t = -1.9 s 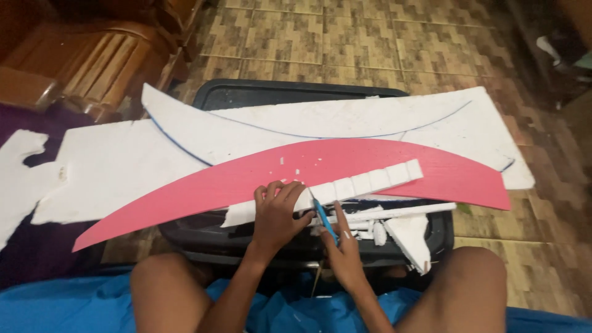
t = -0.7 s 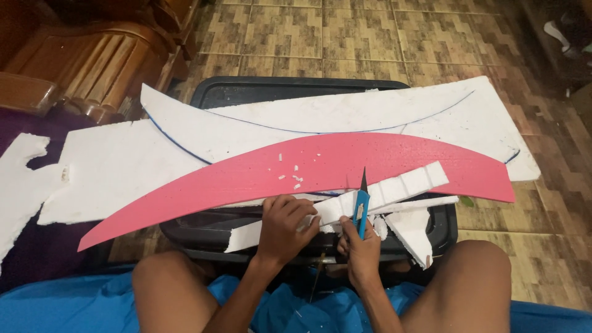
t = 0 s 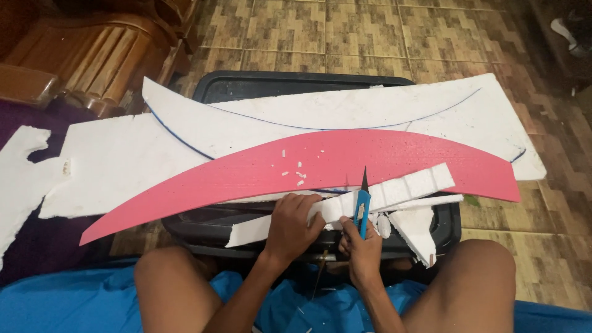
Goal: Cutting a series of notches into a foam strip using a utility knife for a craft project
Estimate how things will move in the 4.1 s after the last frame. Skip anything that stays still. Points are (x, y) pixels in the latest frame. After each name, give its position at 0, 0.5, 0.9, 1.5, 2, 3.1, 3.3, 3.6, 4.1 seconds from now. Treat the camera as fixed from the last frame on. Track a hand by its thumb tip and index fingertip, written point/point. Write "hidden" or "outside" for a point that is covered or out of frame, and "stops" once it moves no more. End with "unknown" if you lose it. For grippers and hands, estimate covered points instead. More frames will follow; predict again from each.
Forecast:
left hand: (318, 215)/(319, 198) (317, 220)/(318, 200) (315, 216)/(320, 202) (314, 215)/(318, 203) (313, 216)/(315, 197) (312, 222)/(315, 204) (313, 221)/(320, 204) (313, 213)/(315, 202) (328, 239)/(318, 209)

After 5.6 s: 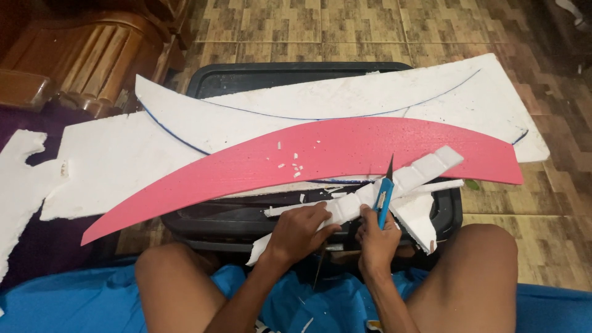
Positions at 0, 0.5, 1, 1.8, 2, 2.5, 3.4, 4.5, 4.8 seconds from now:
notched white foam strip: (357, 203) (367, 191) (348, 183) (312, 150) (323, 154) (341, 213) (336, 190) (350, 184) (351, 183)
blue utility knife: (385, 194) (397, 197) (334, 206) (391, 196) (406, 204) (464, 202) (352, 202) (327, 208) (329, 205)
curved pink foam board: (304, 152) (304, 152) (304, 152) (296, 150) (291, 152) (321, 184) (310, 180) stops
left hand: (337, 226)/(324, 220) (308, 215)/(301, 192) (302, 202)/(298, 182) (279, 178)/(264, 151) (267, 180)/(263, 150) (274, 225)/(278, 189) (310, 210)/(283, 168) (305, 200)/(303, 177) (305, 200)/(304, 178)
right hand: (366, 208)/(366, 216) (376, 210)/(377, 201) (336, 220)/(327, 223) (382, 209)/(379, 205) (396, 213)/(396, 208) (447, 209)/(449, 201) (352, 220)/(359, 202) (327, 226)/(331, 199) (332, 224)/(336, 198)

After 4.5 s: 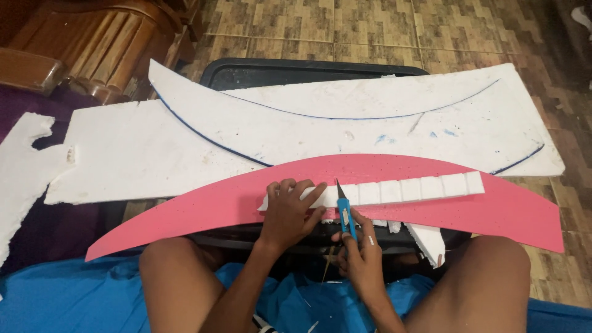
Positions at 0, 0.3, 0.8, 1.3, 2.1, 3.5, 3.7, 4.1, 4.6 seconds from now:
blue utility knife: (346, 216) (349, 214) (350, 211) (348, 207) (353, 232) (344, 220) (344, 220) (345, 228) (360, 236)
right hand: (347, 236)/(351, 208) (352, 235)/(356, 206) (355, 230)/(356, 204) (352, 224)/(353, 199) (361, 255)/(356, 225) (347, 245)/(344, 211) (346, 243)/(343, 210) (348, 258)/(346, 223) (361, 260)/(359, 226)

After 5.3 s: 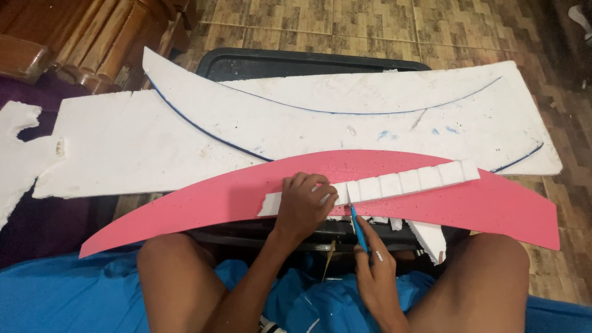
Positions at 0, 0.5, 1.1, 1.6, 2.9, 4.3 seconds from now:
blue utility knife: (357, 226) (356, 228) (355, 241) (352, 244) (364, 234) (348, 217)
left hand: (334, 197)/(332, 194) (338, 206)/(335, 187) (329, 209)/(334, 185) (330, 210)/(335, 186) (330, 210)/(336, 183) (327, 191)/(327, 189)
right hand: (361, 252)/(358, 218) (361, 253)/(358, 219) (369, 267)/(363, 236) (366, 268)/(362, 238) (371, 266)/(375, 230) (357, 246)/(354, 211)

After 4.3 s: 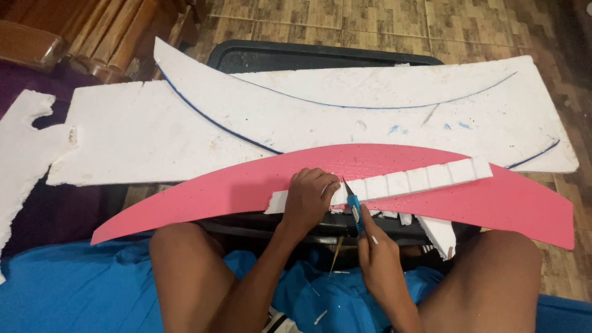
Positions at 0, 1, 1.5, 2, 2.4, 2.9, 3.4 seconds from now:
blue utility knife: (356, 212) (356, 217) (355, 221) (354, 226) (374, 232) (370, 220) (379, 218)
left hand: (336, 186)/(335, 184) (335, 184)/(336, 183) (335, 185)/(335, 184) (336, 184)/(336, 183) (336, 184)/(336, 182) (334, 186)/(348, 168) (346, 192)/(347, 176)
right hand: (364, 241)/(363, 207) (364, 250)/(364, 214) (365, 257)/(365, 218) (363, 261)/(363, 223) (385, 253)/(377, 222) (382, 248)/(379, 216) (390, 245)/(388, 214)

